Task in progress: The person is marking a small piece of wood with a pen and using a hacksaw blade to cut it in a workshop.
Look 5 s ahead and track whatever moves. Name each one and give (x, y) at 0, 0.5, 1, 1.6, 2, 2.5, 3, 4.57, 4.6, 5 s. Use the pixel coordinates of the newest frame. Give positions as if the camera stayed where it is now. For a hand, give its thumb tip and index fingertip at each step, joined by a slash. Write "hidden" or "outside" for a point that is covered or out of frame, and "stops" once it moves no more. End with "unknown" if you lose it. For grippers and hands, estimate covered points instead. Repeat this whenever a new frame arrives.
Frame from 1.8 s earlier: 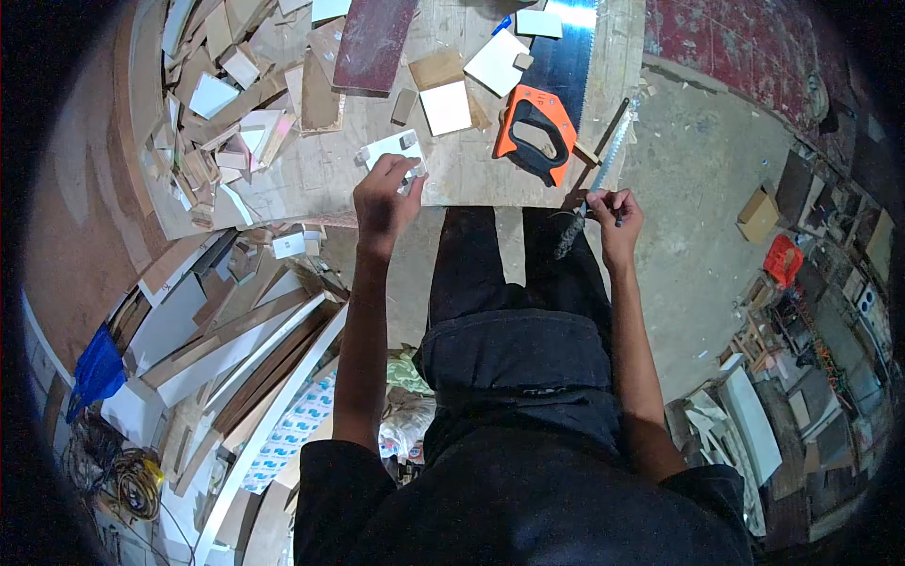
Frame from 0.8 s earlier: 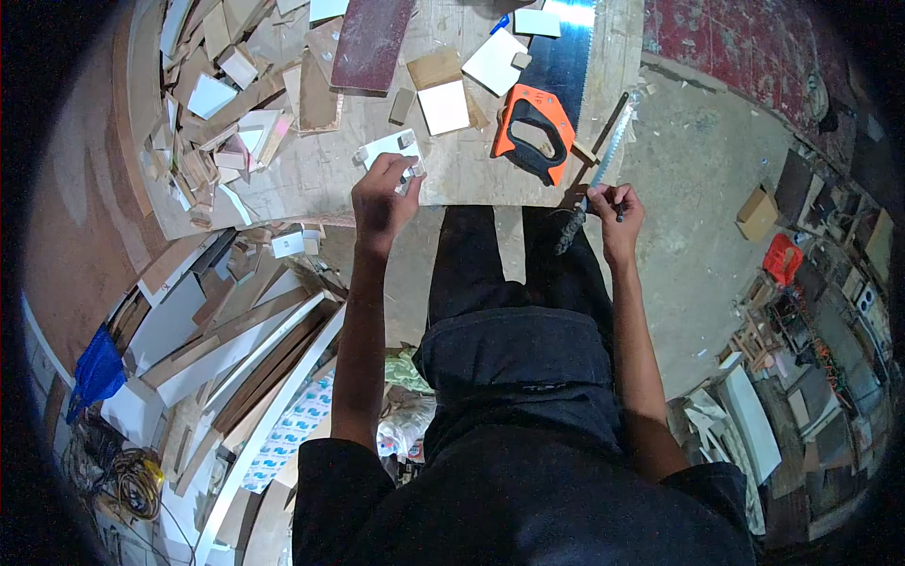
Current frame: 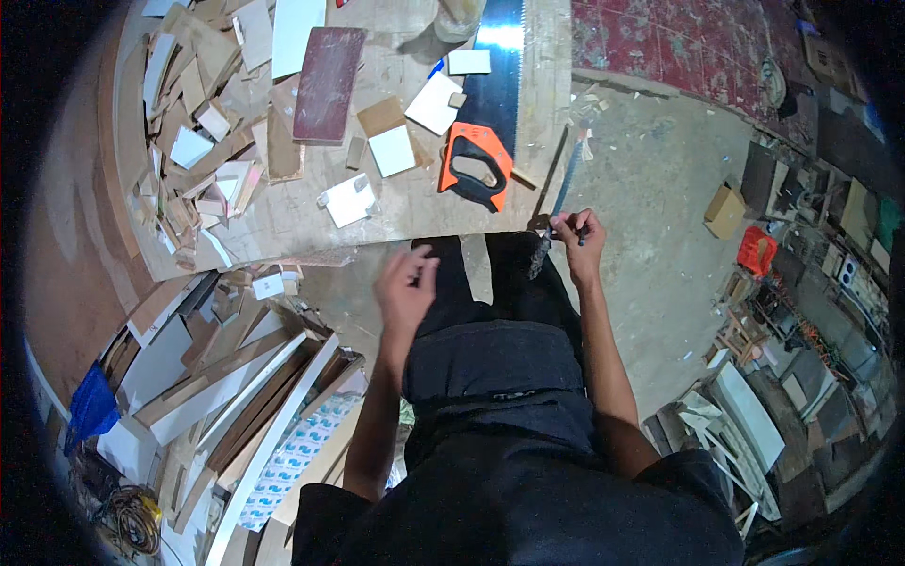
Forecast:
hacksaw blade with wrapped handle: (560, 200) (564, 175) (576, 169) (577, 150) (557, 148) (538, 146) (533, 152) (603, 161) (605, 162) (604, 175)
black pen with blue end: (583, 235) (591, 211) (605, 205) (614, 193) (590, 189) (577, 183) (575, 139) (706, 240) (704, 239) (696, 252)
small pale wood strip: (523, 178) (531, 173) (550, 153) (546, 127) (538, 122) (548, 121) (547, 122) (638, 238) (637, 239) (626, 240)
left hand: (434, 262)/(428, 245) (522, 175)/(521, 166) (550, 165)/(546, 150) (548, 137)/(543, 119) (533, 120)/(529, 112) (538, 137)/(538, 142) (534, 139)/(529, 142) (579, 200)/(564, 175) (583, 198)/(569, 171) (597, 201)/(543, 141)
right hand: (555, 219)/(575, 227) (565, 196)/(585, 203) (576, 190)/(597, 196) (582, 179)/(604, 184) (560, 175)/(582, 180) (544, 182)/(567, 182) (556, 137)/(565, 129) (616, 241)/(689, 227) (617, 240)/(685, 228) (619, 249)/(679, 242)

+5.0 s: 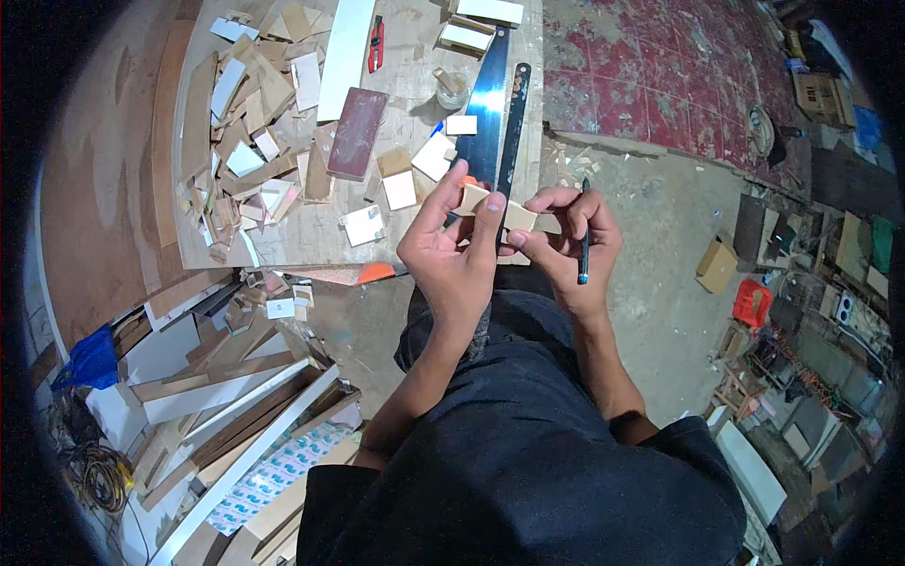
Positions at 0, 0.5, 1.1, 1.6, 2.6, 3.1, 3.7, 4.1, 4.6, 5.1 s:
hacksaw blade with wrapped handle: (505, 184) (515, 191) (524, 193) (530, 190) (517, 184) (511, 183) (511, 187) (520, 190) (521, 192) (513, 204)
black pen with blue end: (584, 233) (588, 239) (600, 235) (601, 231) (591, 289) (601, 293) (603, 294) (599, 290) (565, 186) (538, 204)
small pale wood strip: (503, 211) (509, 218) (526, 212) (531, 205) (533, 187) (531, 188) (531, 189) (537, 191) (523, 179) (515, 195)
left hand: (496, 197)/(470, 168) (507, 201)/(487, 188) (516, 197)/(498, 181) (521, 190)/(507, 184) (505, 186)/(495, 176) (504, 190)/(499, 179) (507, 194)/(497, 182) (515, 191)/(506, 179) (522, 175)/(518, 169) (516, 191)/(512, 185)
right hand: (523, 233)/(570, 228) (528, 238)/(577, 232) (545, 225)/(586, 227) (545, 218)/(586, 222) (540, 272)/(575, 290) (550, 276)/(585, 293) (550, 279)/(589, 295) (549, 278)/(583, 290) (535, 181)/(560, 185) (520, 197)/(539, 200)

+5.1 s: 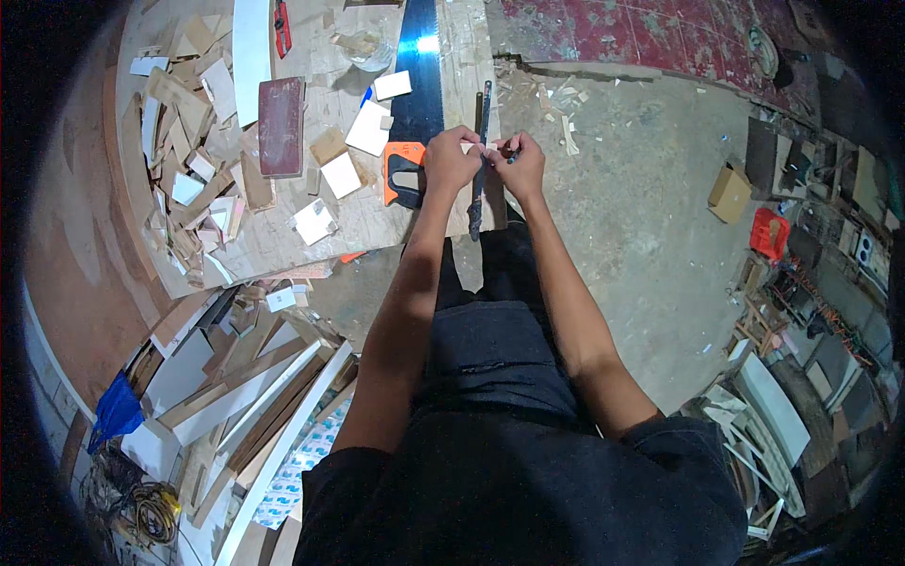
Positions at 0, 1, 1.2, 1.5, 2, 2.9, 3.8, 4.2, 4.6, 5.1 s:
hacksaw blade with wrapped handle: (481, 158) (482, 137) (483, 137) (480, 139) (487, 156) (489, 149) (489, 154) stops
black pen with blue end: (512, 153) (509, 144) (511, 144) (508, 144) (521, 155) (508, 184) (527, 183) (527, 153) (517, 149) (515, 151)
right hand: (489, 149)/(512, 148) (493, 145)/(511, 145) (495, 145)/(512, 144) (492, 148)/(512, 145) (489, 161)/(511, 149) (487, 194)/(512, 196) (508, 180)/(523, 184) (508, 143)/(505, 140) (499, 147)/(500, 145) (497, 149)/(502, 147)

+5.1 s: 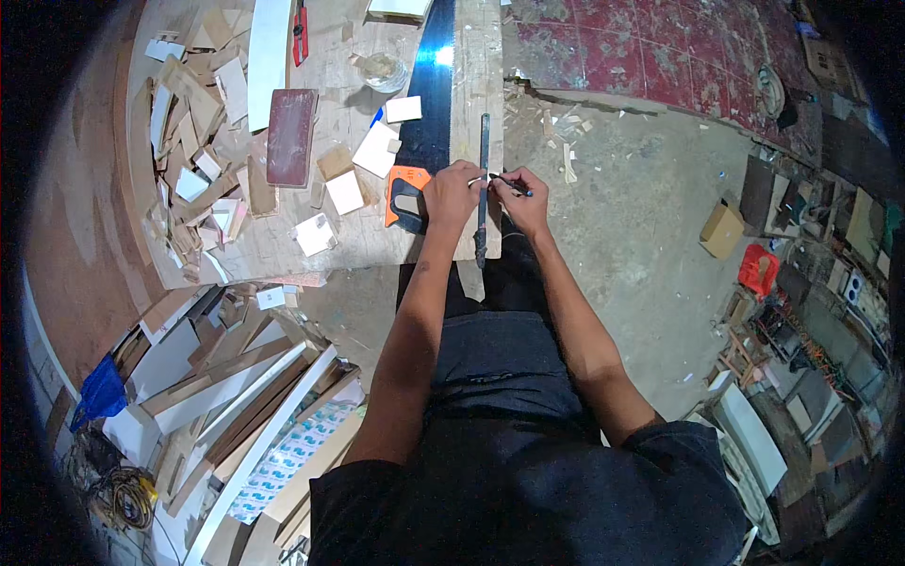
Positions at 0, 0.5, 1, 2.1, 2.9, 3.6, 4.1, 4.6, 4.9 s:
hacksaw blade with wrapped handle: (484, 188) (484, 190) (483, 189) (485, 187) (487, 175) (492, 201) (592, 200) (581, 193) (547, 170)
black pen with blue end: (512, 185) (510, 185) (511, 184) (516, 192) (472, 105) (431, 35) stops
small pale wood strip: (488, 177) (488, 178) (486, 179) (490, 177) (488, 176) (486, 178) (483, 176) (480, 214) (508, 235)
left hand: (485, 182)/(483, 174) (485, 183)/(483, 173) (485, 188)/(484, 172) (486, 187)/(484, 173) (491, 195)/(487, 174) (501, 210)/(477, 178) (473, 190)/(472, 169) (475, 232)/(469, 207) (507, 254)/(503, 231)
right hand: (495, 180)/(500, 179) (495, 182)/(500, 179) (496, 180)/(501, 177) (496, 187)/(502, 190) (513, 136)/(519, 140) (513, 222)/(515, 228) (587, 225)/(585, 245) (579, 234)/(565, 252) (536, 229)/(535, 233)

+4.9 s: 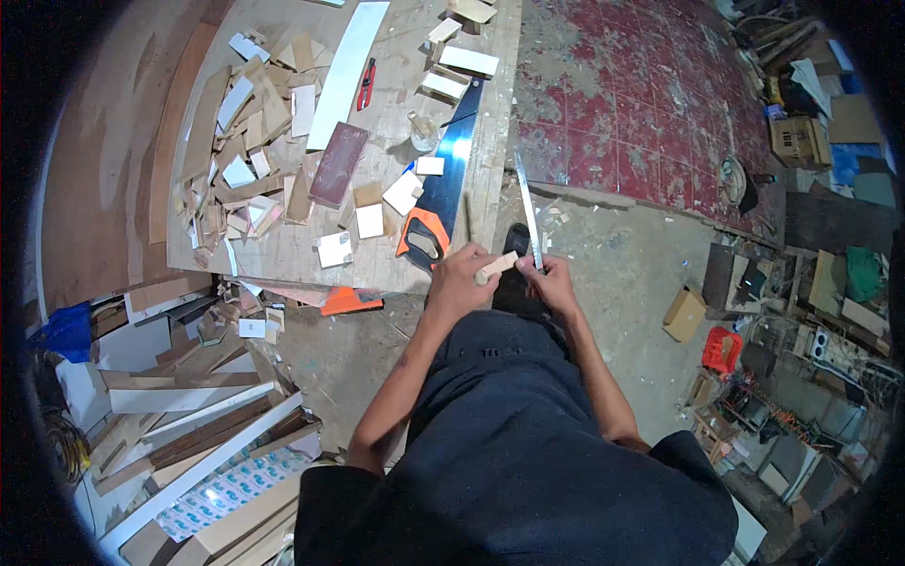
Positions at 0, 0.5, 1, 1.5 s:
hacksaw blade with wrapped handle: (530, 219) (566, 234) (557, 228) (507, 235)
small pale wood strip: (496, 266) (541, 260) (533, 255) (497, 258)
left hand: (495, 277)/(494, 259) (417, 257)/(419, 280) (420, 239)/(423, 260) (490, 215)/(489, 208)
right hand: (518, 263)/(517, 269) (552, 254)/(556, 271) (543, 251)/(544, 262) (494, 252)/(492, 260)

